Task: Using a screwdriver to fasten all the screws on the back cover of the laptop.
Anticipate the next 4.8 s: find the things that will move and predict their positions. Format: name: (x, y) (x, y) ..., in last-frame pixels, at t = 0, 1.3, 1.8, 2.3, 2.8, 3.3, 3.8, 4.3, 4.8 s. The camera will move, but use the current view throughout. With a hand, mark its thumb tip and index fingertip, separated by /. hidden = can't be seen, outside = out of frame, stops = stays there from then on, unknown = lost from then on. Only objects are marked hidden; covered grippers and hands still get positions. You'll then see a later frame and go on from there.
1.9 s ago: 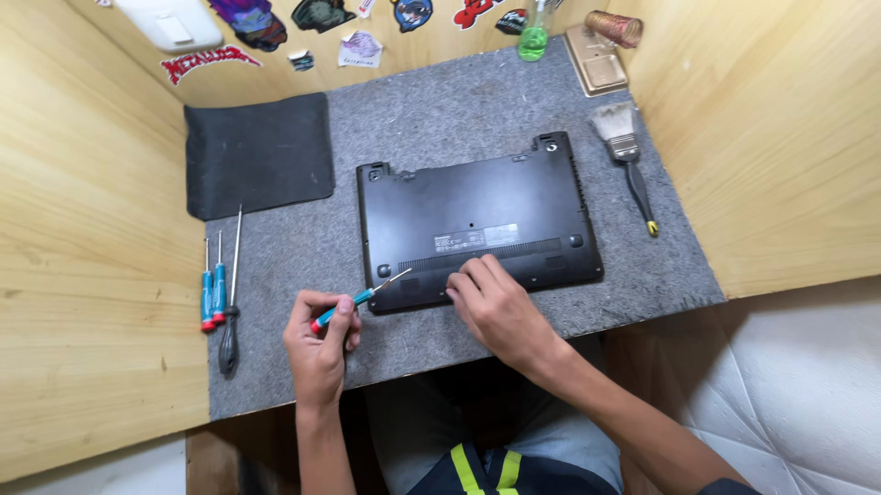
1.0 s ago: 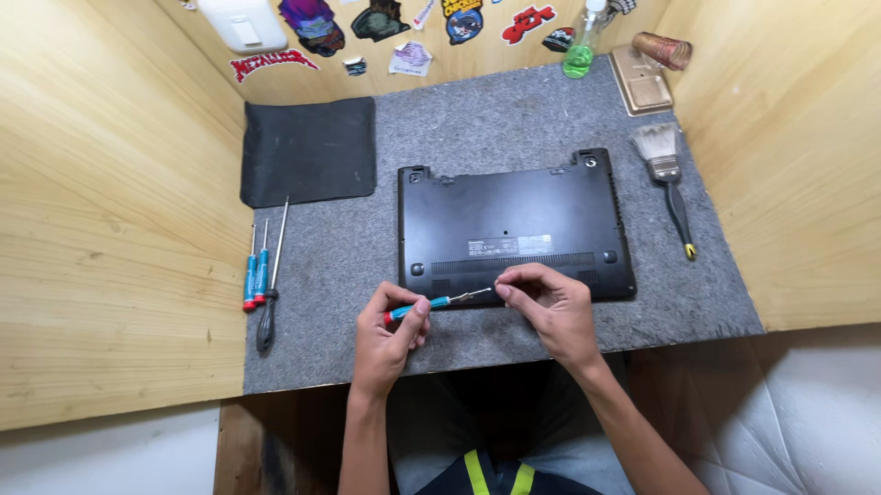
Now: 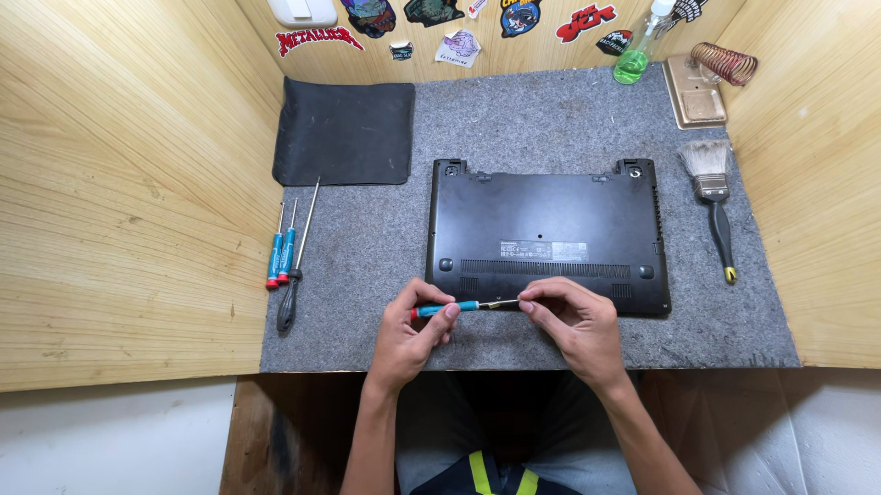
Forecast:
teal screwdriver with red cap: (464, 307) (453, 171) (438, 295) (427, 315) (461, 309) hidden hidden hidden hidden
tiny screw: (519, 300) (504, 167) (490, 269) (481, 311) hidden hidden hidden hidden hidden
left hand: (457, 314)/(455, 310) (446, 174)/(439, 179) (420, 306)/(424, 308) (423, 317)/(411, 327) (470, 312)/(458, 310) (476, 311)/(468, 309) (483, 310)/(488, 310) (506, 311)/(498, 295) (524, 311)/(501, 293)
right hand: (523, 308)/(524, 305) (638, 307)/(634, 263) (626, 200)/(601, 179) (592, 196)/(586, 179) stops

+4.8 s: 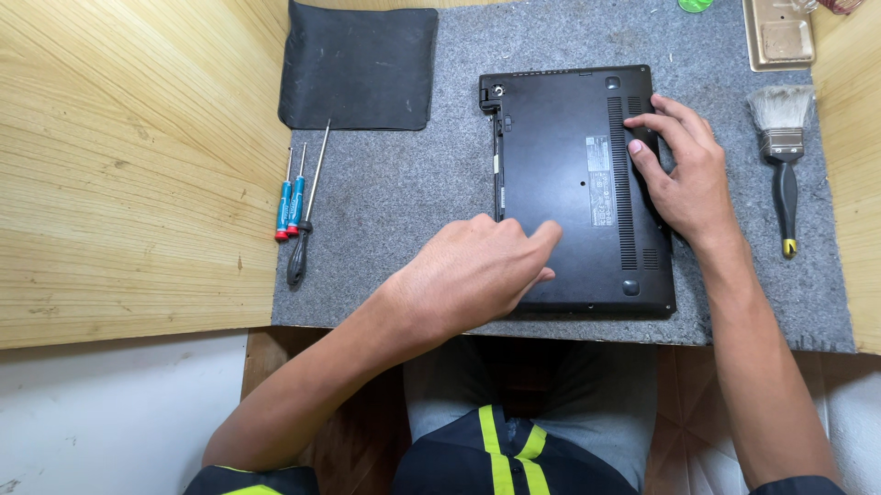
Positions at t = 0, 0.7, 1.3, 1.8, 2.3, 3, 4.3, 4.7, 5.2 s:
black Lenovo laptop: (577, 190) (577, 189) (577, 190) (579, 190) (577, 190) (578, 191) (577, 165) stops
left hand: (552, 282)/(528, 261) (496, 278)/(542, 265) (480, 282)/(543, 271) (530, 279)/(516, 263) (481, 298)/(524, 286) (532, 274)/(525, 254) (509, 248)/(505, 232) (514, 247)/(514, 238) (512, 235)/(497, 223)
right hand: (636, 151)/(633, 129) (637, 150)/(633, 128) (637, 152)/(632, 128) (639, 152)/(633, 129) (639, 151)/(633, 128) (639, 153)/(634, 129) (536, 297)/(545, 245) (543, 295)/(571, 216) (546, 292)/(571, 216)

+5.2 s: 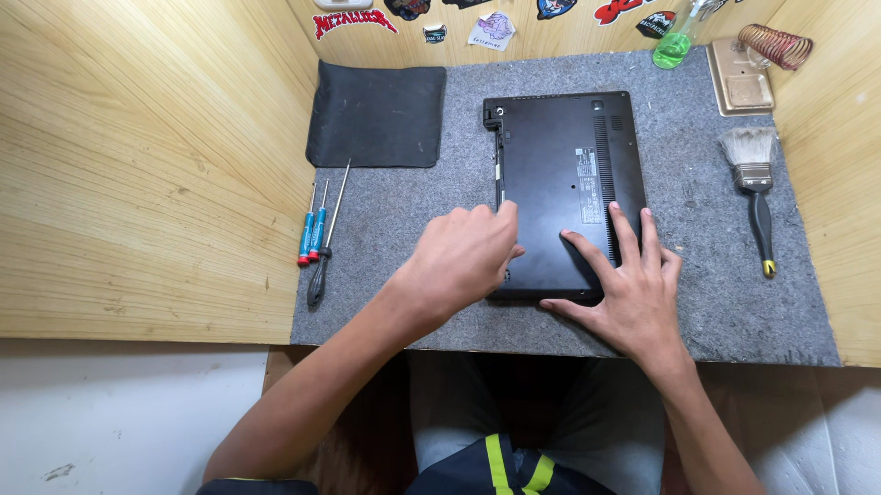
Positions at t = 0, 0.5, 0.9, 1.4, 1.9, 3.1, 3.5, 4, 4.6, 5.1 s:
left hand: (514, 256)/(500, 245) (518, 270)/(519, 270) (525, 252)/(514, 248) (514, 268)/(523, 253) (511, 263)/(523, 251) (520, 268)/(527, 255) (518, 269)/(526, 259) (526, 265)/(523, 256) (519, 265)/(524, 258) (519, 268)/(518, 249)
right hand: (547, 312)/(567, 241) (545, 313)/(569, 239) (546, 314)/(567, 241) (508, 287)/(516, 282) (505, 280)/(507, 280) (513, 280)/(520, 275) (509, 278)/(518, 274) (507, 276)/(518, 276) (548, 249)/(538, 239) (549, 246)/(540, 238)

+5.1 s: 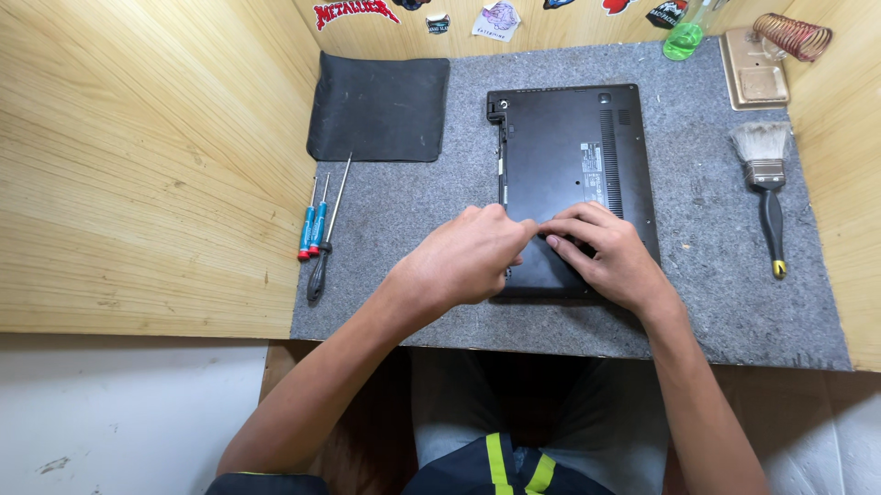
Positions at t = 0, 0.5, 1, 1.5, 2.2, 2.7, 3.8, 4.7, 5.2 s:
black Lenovo laptop: (573, 190) (574, 190) (574, 197) (537, 225) (548, 237) (637, 211) (537, 196) (454, 84) (467, 108)
teal screwdriver with red cap: hidden hidden (469, 254) (436, 209) (451, 167) (489, 141) hidden hidden hidden
left hand: (520, 267)/(519, 248) (512, 273)/(523, 267) (471, 273)/(473, 253) (435, 229)/(436, 214) (447, 181)/(451, 171) (489, 158)/(491, 151) (452, 185)/(451, 193) (336, 137)/(366, 137) (351, 138)/(375, 139)
right hand: (552, 246)/(542, 238) (553, 243)/(544, 239) (628, 285)/(646, 238) (528, 382)/(529, 343) (637, 213)/(666, 208) (741, 244)/(757, 227) (642, 145)/(656, 111) (617, 195)/(617, 187) (657, 165)/(647, 175)

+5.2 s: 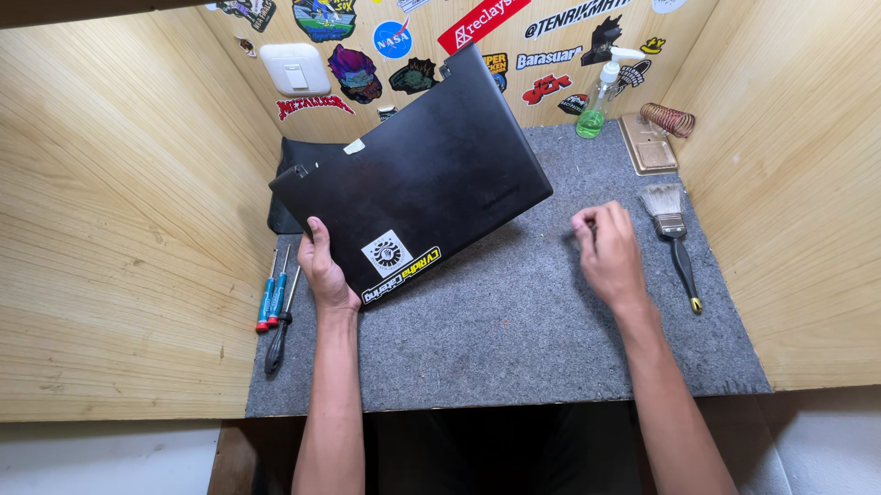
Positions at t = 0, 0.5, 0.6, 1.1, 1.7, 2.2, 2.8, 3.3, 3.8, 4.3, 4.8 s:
black Lenovo laptop: (413, 186) (427, 188) (439, 195) (488, 254) (497, 270) stops
teal screwdriver with red cap: hidden hidden hidden hidden (381, 231) (361, 241) (365, 257) (366, 256) (367, 258) (444, 302) (496, 317)
left hand: (308, 215)/(331, 215) (318, 218)/(340, 215) (329, 218)/(351, 218) (389, 222)/(402, 246) (401, 249)/(390, 257) (391, 267)/(382, 274) (396, 283)/(389, 275) (390, 282)/(388, 275) (389, 287)/(389, 277) (475, 360)/(462, 315) (497, 340)/(497, 335)
right hand: (582, 226)/(577, 235) (611, 211)/(630, 165) (604, 208)/(588, 190) (607, 214)/(595, 245) (591, 227)/(591, 236) (589, 237)/(592, 234) (594, 265)/(597, 254) (607, 272)/(599, 258) (604, 275)/(597, 261) (604, 295)/(599, 265) (604, 298)/(599, 277)

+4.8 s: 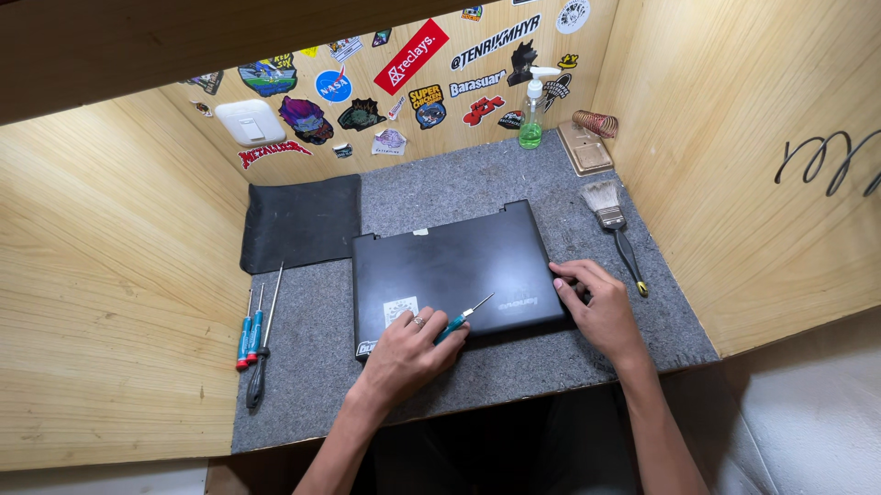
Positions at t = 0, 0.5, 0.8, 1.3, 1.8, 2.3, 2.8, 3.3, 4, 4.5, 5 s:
black Lenovo laptop: (457, 279) (455, 277) (452, 278) (448, 256) (453, 270) (452, 279) (463, 279) (491, 278) stops
teal screwdriver with red cap: (458, 320) (466, 326) (441, 247) (404, 136) (444, 312) (443, 323) (341, 301) (337, 301) (335, 303) (569, 298) (611, 256)
paintbrush with black and yellow handle: (614, 226) (614, 226) (614, 226) (614, 226) (614, 226) (614, 226) (614, 226) (616, 226) (639, 241) (631, 238) (631, 238)
left hand: (462, 342)/(461, 337) (461, 344)/(457, 353) (437, 267)/(445, 271) (422, 168)/(412, 171) (454, 331)/(454, 330) (452, 346)/(455, 341) (360, 326)/(363, 302) (354, 327)/(363, 309) (348, 328)/(362, 315) (585, 344)/(597, 300) (392, 339)/(402, 325)
right hand: (558, 290)/(551, 272) (563, 297)/(555, 274) (555, 295)/(549, 272) (553, 296)/(550, 271) (562, 295)/(554, 281) (568, 286)/(554, 278) (559, 303)/(570, 274) (629, 281)/(632, 264) (646, 289)/(656, 274) (588, 339)/(574, 325) (609, 277)/(625, 270)

